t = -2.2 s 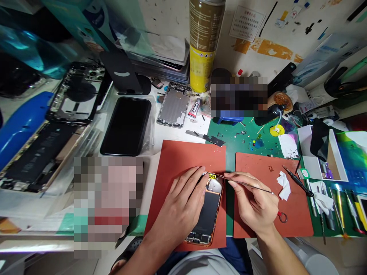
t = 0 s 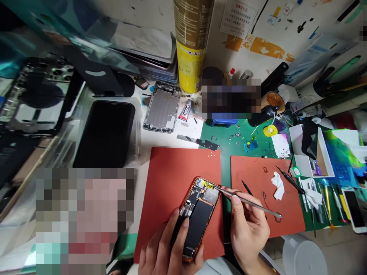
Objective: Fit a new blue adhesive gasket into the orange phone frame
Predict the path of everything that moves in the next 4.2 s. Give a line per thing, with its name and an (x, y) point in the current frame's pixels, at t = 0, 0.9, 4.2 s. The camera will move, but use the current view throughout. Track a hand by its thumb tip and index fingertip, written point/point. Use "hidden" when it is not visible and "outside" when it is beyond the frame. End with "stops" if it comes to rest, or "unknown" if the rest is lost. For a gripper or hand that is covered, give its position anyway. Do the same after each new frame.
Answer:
metal tweezers: (249, 202) (247, 202) (241, 208)
right hand: (234, 198)/(235, 194) (229, 198)/(232, 194) (223, 200)/(223, 195)

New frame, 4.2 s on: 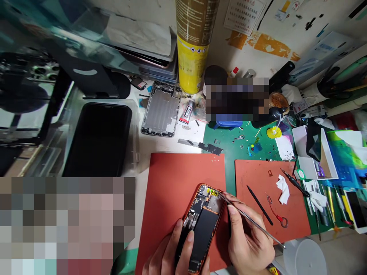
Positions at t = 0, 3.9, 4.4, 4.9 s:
metal tweezers: (250, 219) (249, 221) (247, 219) (277, 231)
right hand: (230, 209)/(230, 205) (230, 211)/(231, 206) (228, 209)/(228, 204) (258, 224)/(264, 220)

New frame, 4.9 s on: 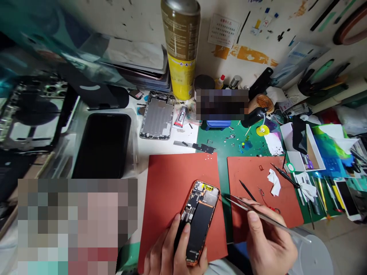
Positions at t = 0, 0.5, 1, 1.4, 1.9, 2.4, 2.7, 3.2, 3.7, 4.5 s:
orange phone frame: (197, 221) (198, 217) (199, 224) (201, 224) (205, 225) (206, 233) (206, 255) (199, 255) (199, 247) (202, 228)
metal tweezers: (265, 217) (303, 224) (290, 187) (296, 185) hidden hidden hidden hidden hidden (295, 192)
left hand: (195, 235)/(187, 225) (202, 231)/(190, 216) (198, 242)/(186, 211) (193, 239)/(194, 213) (196, 245)/(187, 221) (188, 254)/(202, 250) (182, 272)/(203, 255) (188, 267)/(205, 257) (182, 260)/(202, 250) (194, 244)/(190, 222)
right hand: (249, 213)/(254, 208) (294, 221)/(279, 207) (282, 187)/(281, 188) (287, 186)/(280, 185) (256, 165)/(259, 161) (265, 176)/(257, 171) (232, 228)/(223, 231) (204, 229)/(199, 238) (212, 210)/(206, 217) outside

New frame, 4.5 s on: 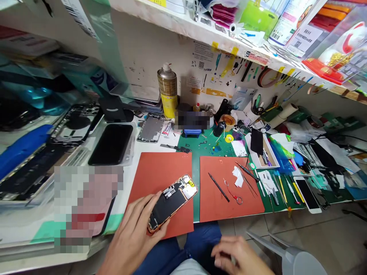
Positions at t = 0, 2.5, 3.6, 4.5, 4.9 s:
orange phone frame: (171, 202) hidden (171, 192) (168, 192) (165, 192)
gray precision screwdriver: hidden (284, 184) (240, 166) (185, 192) (183, 193)
right hand: (215, 260)/(212, 261) (301, 178)/(291, 181) (236, 163)/(246, 163) (188, 184)/(200, 178) (185, 185)/(196, 181)

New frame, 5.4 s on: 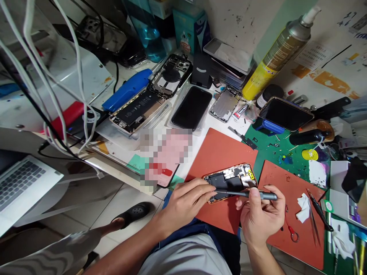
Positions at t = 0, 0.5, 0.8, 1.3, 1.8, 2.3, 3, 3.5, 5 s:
gray precision screwdriver: (247, 194) (247, 195) (248, 195) (248, 196) (262, 196) (254, 192) (247, 187) (245, 186) (252, 195)
left hand: (212, 192)/(218, 191) (210, 192)/(216, 193) (211, 191)/(217, 192) (210, 191)/(217, 192) (216, 201)/(216, 184) (219, 193)/(218, 176) unknown
right hand: (252, 189)/(264, 189) (251, 190)/(265, 191) (250, 191)/(265, 191) (249, 191)/(265, 192) (268, 192)/(288, 195) (243, 192)/(272, 194) (237, 188)/(251, 184) (237, 186)/(251, 178) (265, 192)/(272, 192)

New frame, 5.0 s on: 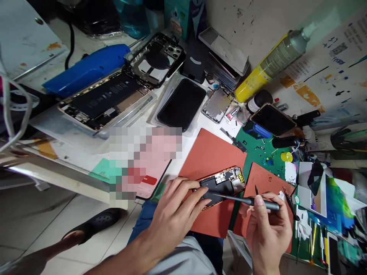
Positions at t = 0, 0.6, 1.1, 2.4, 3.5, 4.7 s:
gray precision screwdriver: (244, 200) (239, 201) (239, 202) (240, 207) (256, 199) (242, 191)
left hand: (202, 196)/(208, 190) (202, 195)/(207, 195) (199, 194)/(207, 199) (199, 194)/(205, 200) (210, 207)/(205, 191) (208, 201)/(209, 182)
right hand: (257, 198)/(263, 197) (248, 199)/(253, 198) (247, 201)/(253, 199) (245, 207)/(254, 206) (247, 199)/(267, 194) (236, 191)/(244, 188)

